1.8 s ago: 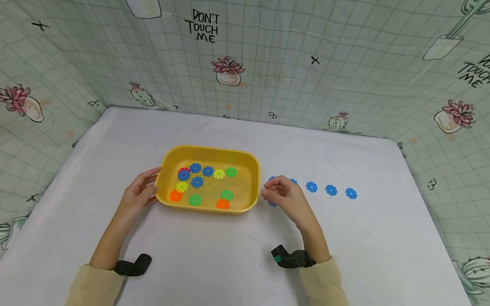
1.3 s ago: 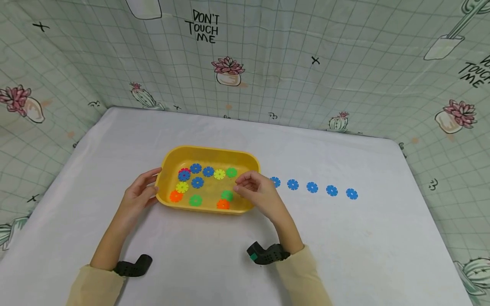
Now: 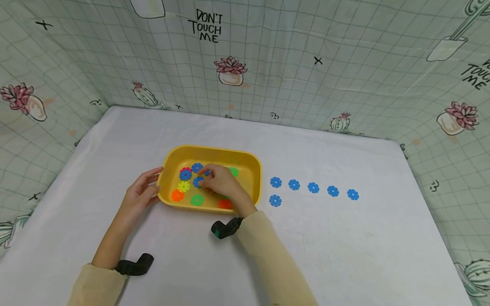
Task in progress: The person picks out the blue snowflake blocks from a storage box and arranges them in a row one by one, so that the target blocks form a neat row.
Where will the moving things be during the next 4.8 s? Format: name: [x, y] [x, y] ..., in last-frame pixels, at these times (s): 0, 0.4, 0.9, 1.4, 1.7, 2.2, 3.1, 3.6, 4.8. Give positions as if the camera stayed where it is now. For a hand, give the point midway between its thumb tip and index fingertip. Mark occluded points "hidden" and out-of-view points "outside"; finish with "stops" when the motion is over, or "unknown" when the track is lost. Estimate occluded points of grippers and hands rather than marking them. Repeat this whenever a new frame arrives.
blue snowflake block: [198, 182] [198, 182] [199, 182] [199, 182] [199, 182] [199, 184] [206, 181] [227, 186] [284, 195]
right hand: [201, 179] [200, 180] [201, 182] [202, 182] [202, 181] [204, 182] [213, 182] [234, 187] [290, 196]

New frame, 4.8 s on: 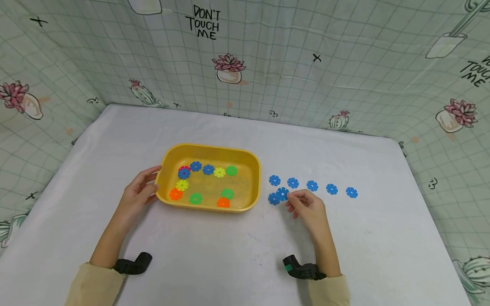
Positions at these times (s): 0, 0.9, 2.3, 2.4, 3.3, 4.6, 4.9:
blue snowflake block: [283, 194] [296, 200] stops
right hand: [289, 194] [302, 199] [300, 203] [300, 203] [300, 201] [237, 166] [220, 161]

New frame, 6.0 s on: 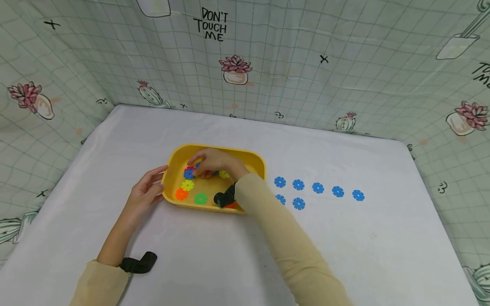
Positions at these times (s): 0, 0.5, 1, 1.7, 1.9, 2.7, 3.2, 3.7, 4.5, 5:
blue snowflake block: [189, 174] [189, 174] [189, 174] [192, 173] [193, 173] [218, 169] [243, 172] [274, 183] [314, 200] [321, 206]
right hand: [193, 170] [192, 172] [192, 173] [196, 171] [199, 171] [225, 166] [251, 173] [280, 184] [318, 203] [325, 208]

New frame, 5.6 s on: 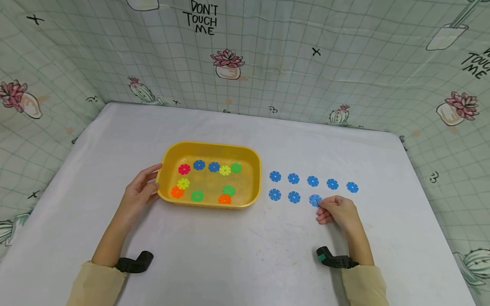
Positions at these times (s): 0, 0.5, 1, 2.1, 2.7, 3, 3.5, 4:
right hand: [320, 202] [319, 202] [320, 201] [278, 175] [233, 160] [221, 158] [214, 165] [215, 169]

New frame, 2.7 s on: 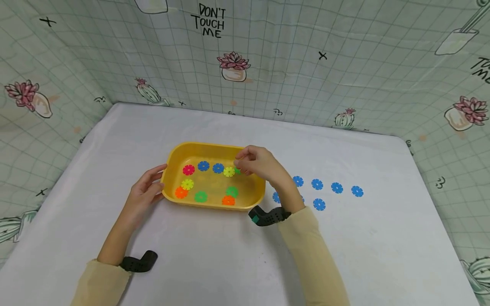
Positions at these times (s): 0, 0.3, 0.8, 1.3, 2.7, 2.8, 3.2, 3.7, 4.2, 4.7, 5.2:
blue snowflake block: [218, 168] [218, 168] [218, 168] [218, 168] [222, 172] [222, 172] [221, 174] [222, 175] [221, 175] [222, 175] [227, 177]
right hand: [238, 162] [226, 160] [219, 167] [219, 170] [224, 175] [225, 175] [226, 175] [226, 176] [226, 177] [227, 175] [230, 173]

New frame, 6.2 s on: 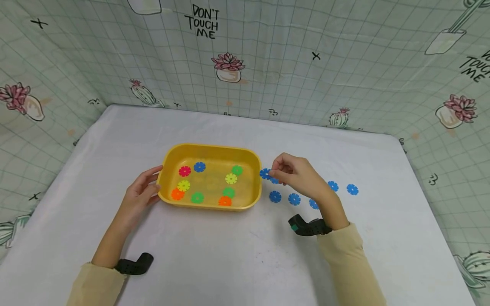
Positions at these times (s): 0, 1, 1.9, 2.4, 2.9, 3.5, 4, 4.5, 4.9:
blue snowflake block: [266, 173] [326, 194] [337, 206] [336, 205] [336, 206] [336, 207] [336, 206] hidden hidden
right hand: [273, 173] [333, 194] [343, 205] [341, 204] [339, 206] [340, 206] [341, 203] [331, 192] [298, 176]

